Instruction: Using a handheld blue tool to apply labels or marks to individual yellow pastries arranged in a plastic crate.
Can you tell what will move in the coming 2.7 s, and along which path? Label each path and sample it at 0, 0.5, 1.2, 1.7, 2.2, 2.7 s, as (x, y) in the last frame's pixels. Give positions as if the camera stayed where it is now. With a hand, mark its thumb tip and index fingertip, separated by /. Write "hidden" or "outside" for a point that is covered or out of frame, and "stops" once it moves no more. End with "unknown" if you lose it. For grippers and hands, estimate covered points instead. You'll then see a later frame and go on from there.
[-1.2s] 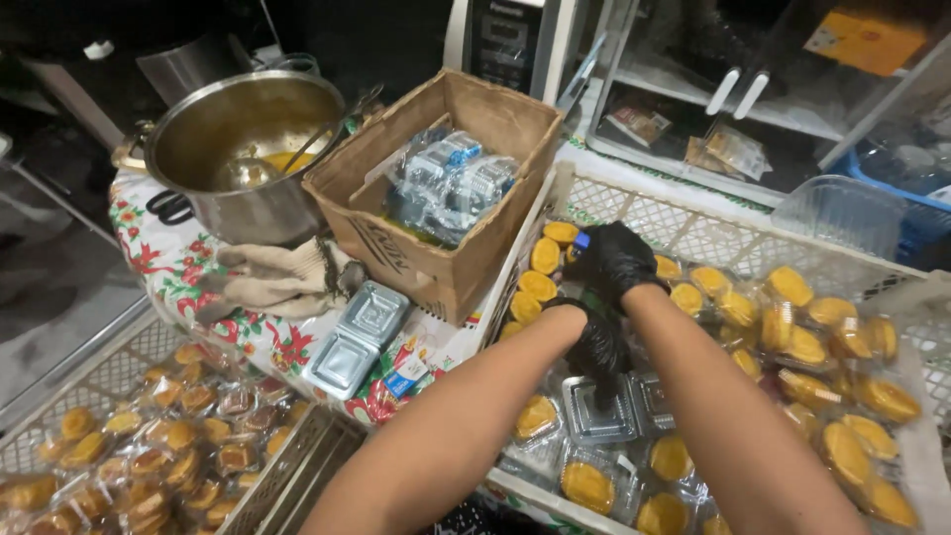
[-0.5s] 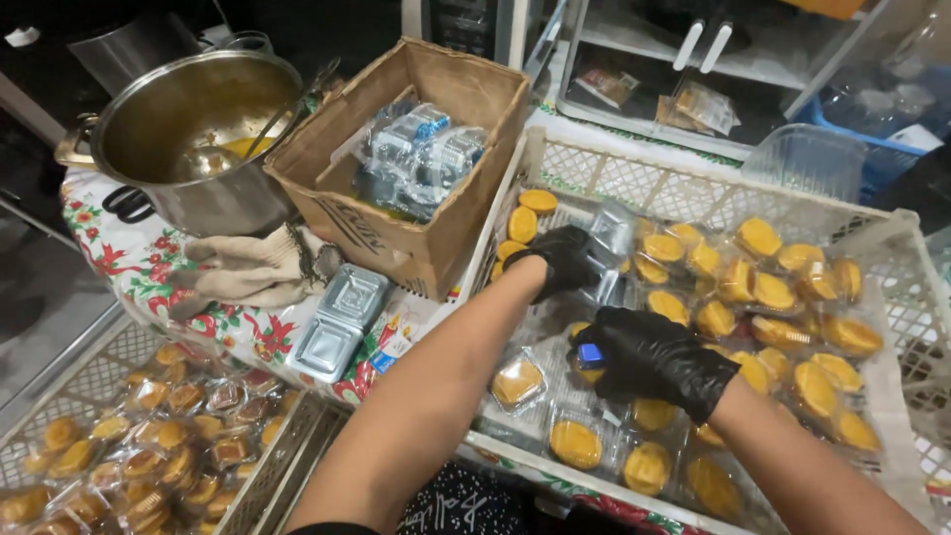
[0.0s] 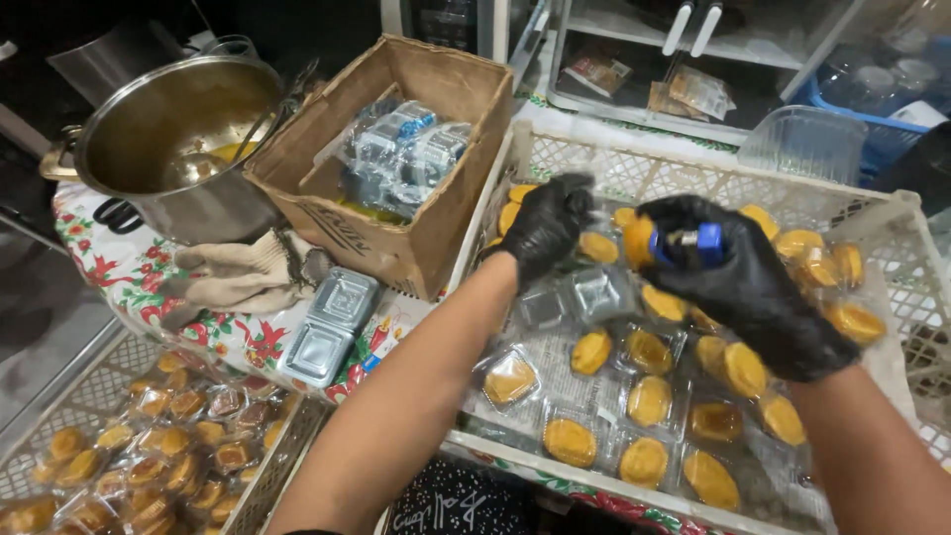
blue handheld stapler: (698, 239) (704, 225) (697, 249) (608, 361) (716, 225) (698, 248)
oval yellow pastry: (639, 241) (626, 217) (760, 228) stops
oval yellow pastry: (591, 352) (591, 352) (591, 352) (609, 385) (663, 221) (614, 204)
clear plastic clamshell container: (597, 201) (636, 220) (761, 228) stops
clear plastic clamshell container: hidden hidden hidden (606, 291) (629, 217) (610, 203)
left hand: (591, 202)/(588, 188) (638, 207)/(641, 202) (579, 286)/(573, 268) (604, 294)/(598, 270) (611, 251)/(623, 180) (632, 204)/(627, 193)
right hand: (640, 280)/(632, 212) (647, 225)/(667, 207) (640, 276)/(651, 273) (601, 381)/(598, 337) (657, 250)/(673, 203) (657, 242)/(674, 229)

